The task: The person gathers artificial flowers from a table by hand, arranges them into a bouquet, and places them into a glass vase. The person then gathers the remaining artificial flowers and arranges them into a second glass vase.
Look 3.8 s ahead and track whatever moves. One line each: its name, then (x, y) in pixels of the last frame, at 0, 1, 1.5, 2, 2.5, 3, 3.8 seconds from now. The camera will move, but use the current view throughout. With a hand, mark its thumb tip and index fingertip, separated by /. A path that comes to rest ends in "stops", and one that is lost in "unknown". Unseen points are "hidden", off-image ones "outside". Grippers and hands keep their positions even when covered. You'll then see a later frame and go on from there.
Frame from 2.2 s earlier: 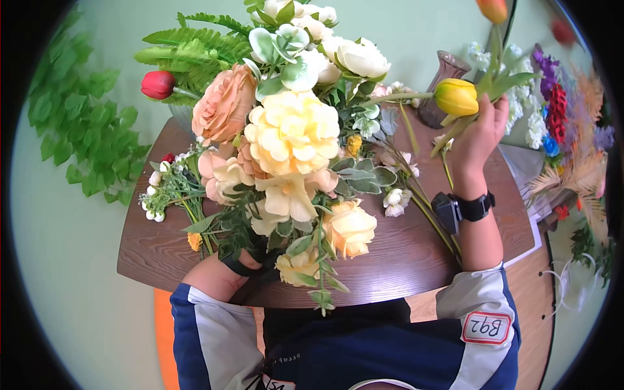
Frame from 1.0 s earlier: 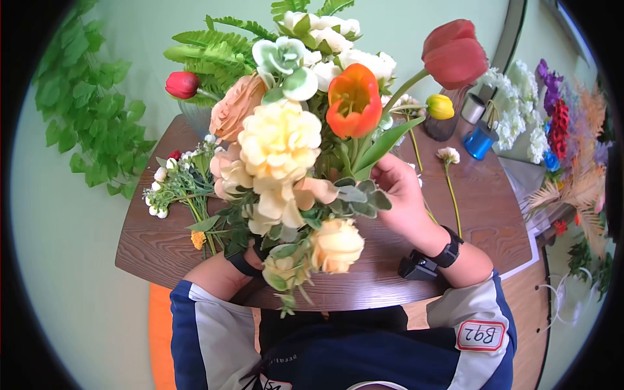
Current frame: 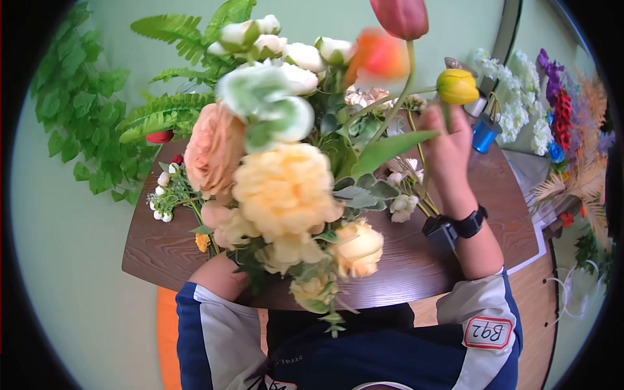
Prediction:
mixed flower bouquet: (273, 166) (294, 163) (279, 158) (296, 159) (293, 153) (293, 155) (284, 157)
orange tulip: (380, 63) (394, 67) (409, 62) (413, 73) (418, 79) (403, 119) hidden
dark red tulip: (408, 63) (392, 47) (406, 62) (407, 70) (405, 73) (397, 66) (465, 69)
left hand: (302, 177)/(324, 185) (286, 167)/(313, 180) (301, 167)/(329, 183) (304, 174)/(332, 193) (313, 181)/(342, 203) (306, 180)/(336, 205) (314, 160)/(345, 191)
right hand: (426, 109)/(423, 99) (427, 106)/(425, 123) (451, 92)/(448, 98) (449, 92)/(453, 93) (452, 99)/(458, 101) (394, 160)/(390, 144) (396, 154)/(390, 146)

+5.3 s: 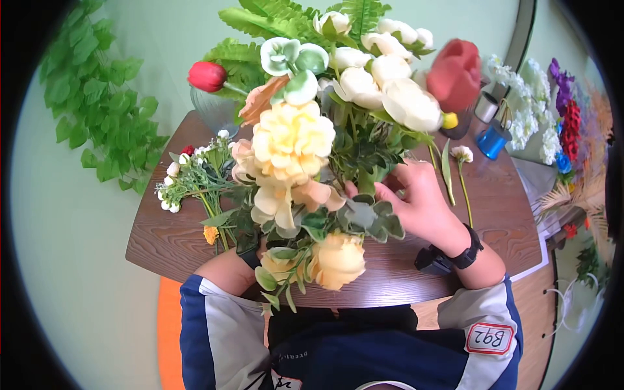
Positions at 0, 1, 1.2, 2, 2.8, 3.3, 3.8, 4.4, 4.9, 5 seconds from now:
mixed flower bouquet: (312, 151) (308, 150) (309, 153) (325, 145) (334, 126) (331, 139) (286, 123) (286, 127) (284, 112) (284, 109)
dark red tulip: (449, 88) (396, 76) (410, 51) (390, 59) (381, 58) (370, 74) (323, 74) (309, 74) (294, 38) (295, 36)
small white bud stem: (440, 200) (440, 200) (440, 200) (440, 200) (440, 200) (440, 200) (440, 200) (430, 203) (382, 230) (385, 217)
pale pink ranunculus stem: hidden hidden hidden hidden (425, 202) (425, 202) (425, 202) (425, 202) (421, 161) (419, 169)
left hand: (362, 179)/(362, 189) (320, 221)/(321, 228) (287, 210)/(290, 219) (364, 211)/(363, 212) (360, 213)/(377, 186) (365, 216)/(362, 216) (349, 159)/(343, 168) (344, 156)/(335, 171) (348, 151)/(339, 169) (348, 151)/(341, 168)
right hand: (374, 188)/(379, 182) (359, 195)/(384, 195) (363, 189)/(384, 187) (344, 216)/(343, 189) (350, 187)/(347, 177) (343, 193)/(340, 176) (478, 155)/(458, 129) (434, 210)/(441, 211) (481, 170)/(482, 182) (468, 177)/(468, 188)

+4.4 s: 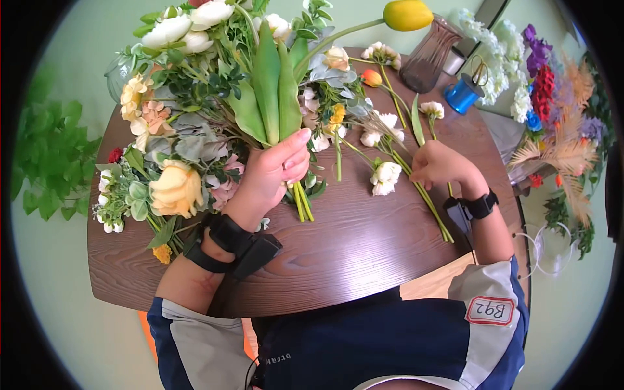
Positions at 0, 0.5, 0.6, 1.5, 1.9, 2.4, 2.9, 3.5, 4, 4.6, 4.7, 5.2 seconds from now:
mixed flower bouquet: (219, 102) (215, 83) (214, 79) (239, 108) (244, 136) (233, 133) (239, 136) (249, 97) (248, 92) (230, 104) (232, 105) (230, 115)
dark red tulip: (246, 24) outside outside outside outside outside outside outside outside outside outside outside
small white bud stem: (408, 171) (363, 225) (349, 233) stops
pale pink ranunculus stem: (402, 171) (405, 129) (402, 138) (377, 134) (411, 117) (455, 129) (450, 121) (501, 159) (383, 53) (331, 73) (323, 68) (361, 58)
left hand: (303, 130)/(294, 152) (309, 124)/(299, 149) (309, 124)/(301, 148) (333, 153)/(328, 162) (349, 168)/(340, 179) (343, 169)/(340, 166) (347, 175)/(341, 178) (330, 151)/(324, 159) (298, 124)/(309, 142) (337, 179)/(340, 145) (346, 178)/(342, 148) (334, 172)/(332, 158)
right hand: (412, 178)/(420, 178) (478, 141)/(478, 154) (461, 148)/(461, 160) (397, 153)/(389, 139) (420, 136)/(418, 130) (471, 126)/(467, 113) (436, 135)/(426, 124) (452, 155)/(448, 158) (337, 147)/(326, 146) (334, 167)/(323, 180) (334, 169)/(322, 183) (342, 143)/(337, 135)

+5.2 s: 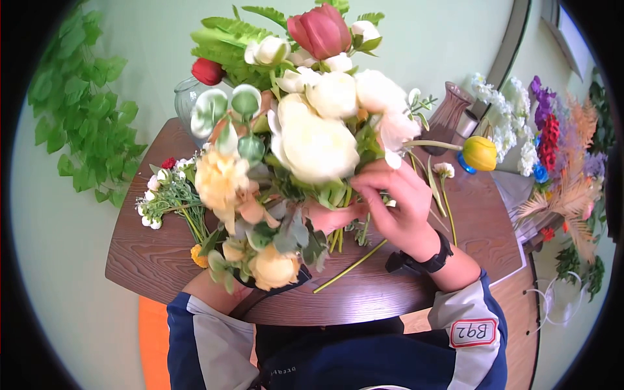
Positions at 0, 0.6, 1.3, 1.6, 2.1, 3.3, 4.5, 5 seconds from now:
mixed flower bouquet: (288, 156) (303, 156) (315, 165) (317, 168) (250, 131) (161, 153) (169, 166) (173, 157)
dark red tulip: (320, 34) (338, 43) (419, 83) (418, 69) hidden (159, 49) (169, 49) (164, 53)
pale pink ranunculus stem: (380, 132) (407, 144) (452, 179) (454, 172) (331, 73) (211, 116) (242, 101) (235, 92)
magenta peony: hidden hidden hidden hidden (353, 128) (353, 128) (358, 12) outside
left hand: (357, 209)/(356, 199) (364, 201)/(362, 188) (383, 199)/(381, 185) (369, 191)/(367, 178) (343, 170)/(344, 182) (240, 191)/(231, 192) (208, 197)/(236, 194) (192, 199)/(226, 193)
right hand: (365, 183)/(363, 176) (359, 223)/(352, 177) (338, 223)/(337, 174) (341, 229)/(338, 182) (332, 229)/(337, 153) (314, 140)/(308, 131) (364, 54)/(372, 49) (386, 61)/(372, 54)

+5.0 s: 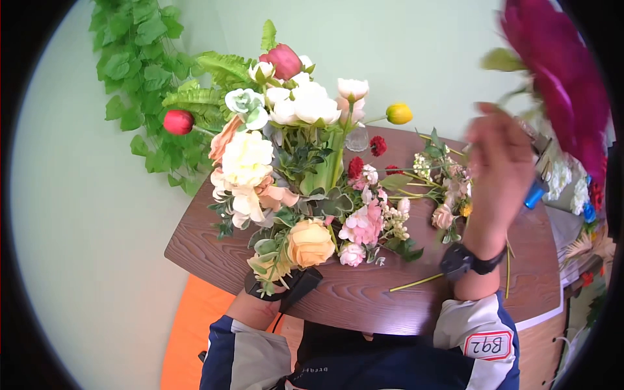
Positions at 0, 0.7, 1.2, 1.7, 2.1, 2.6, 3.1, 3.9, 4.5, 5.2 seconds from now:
mixed flower bouquet: (283, 161) (274, 187) (276, 190) (238, 198) (257, 197) (281, 179) (286, 176) (275, 167) hidden hidden
dark red tulip: (281, 62) hidden hidden hidden hidden (310, 58) (314, 58) (300, 63) hidden hidden
pale pink ranunculus stem: (349, 112) hidden hidden (384, 99) hidden hidden hidden (365, 115) hidden hidden
magenta peony: (551, 83) (308, 114) (316, 139) (296, 139) (350, 139) (459, 127) (478, 166) (518, 172) (500, 184) (481, 137)
left hand: (302, 202)/(327, 202) (315, 218)/(327, 209) (318, 198)/(321, 187) (331, 201)/(327, 189) (306, 237)/(311, 227) (316, 225)/(327, 220) (302, 202)/(321, 204) (323, 190)/(322, 214) unknown
right hand: (489, 116)/(478, 108) (324, 158)/(317, 129) (325, 153)/(318, 129) (306, 181)/(295, 163) (300, 180)/(302, 156) (384, 119)/(376, 107) (382, 131)/(383, 122) (448, 115)/(436, 107) (404, 123)/(397, 114) (395, 113)/(388, 107)

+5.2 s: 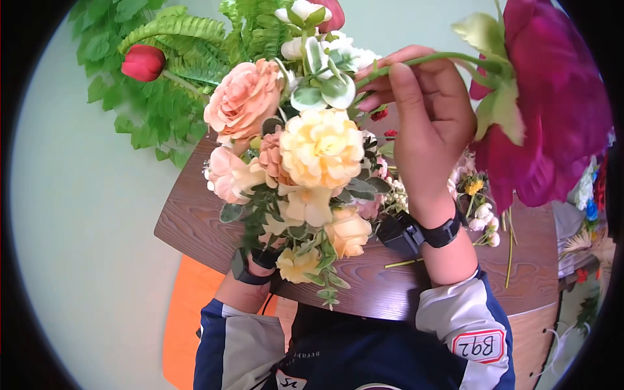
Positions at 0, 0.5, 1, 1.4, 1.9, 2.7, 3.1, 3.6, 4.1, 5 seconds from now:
magenta peony: (536, 102) (531, 129) (509, 120) (443, 102) (388, 85) (320, 59) (202, 100) (197, 66) (207, 72) (209, 71)
right hand: (401, 64)/(391, 57) (371, 72)/(358, 62) (379, 68)/(366, 53) (378, 132)/(367, 109) (344, 144)/(338, 115) (326, 123)/(314, 106) (249, 245)/(219, 230) (250, 235)/(239, 134) (267, 193)/(267, 133) (281, 179)/(260, 134)

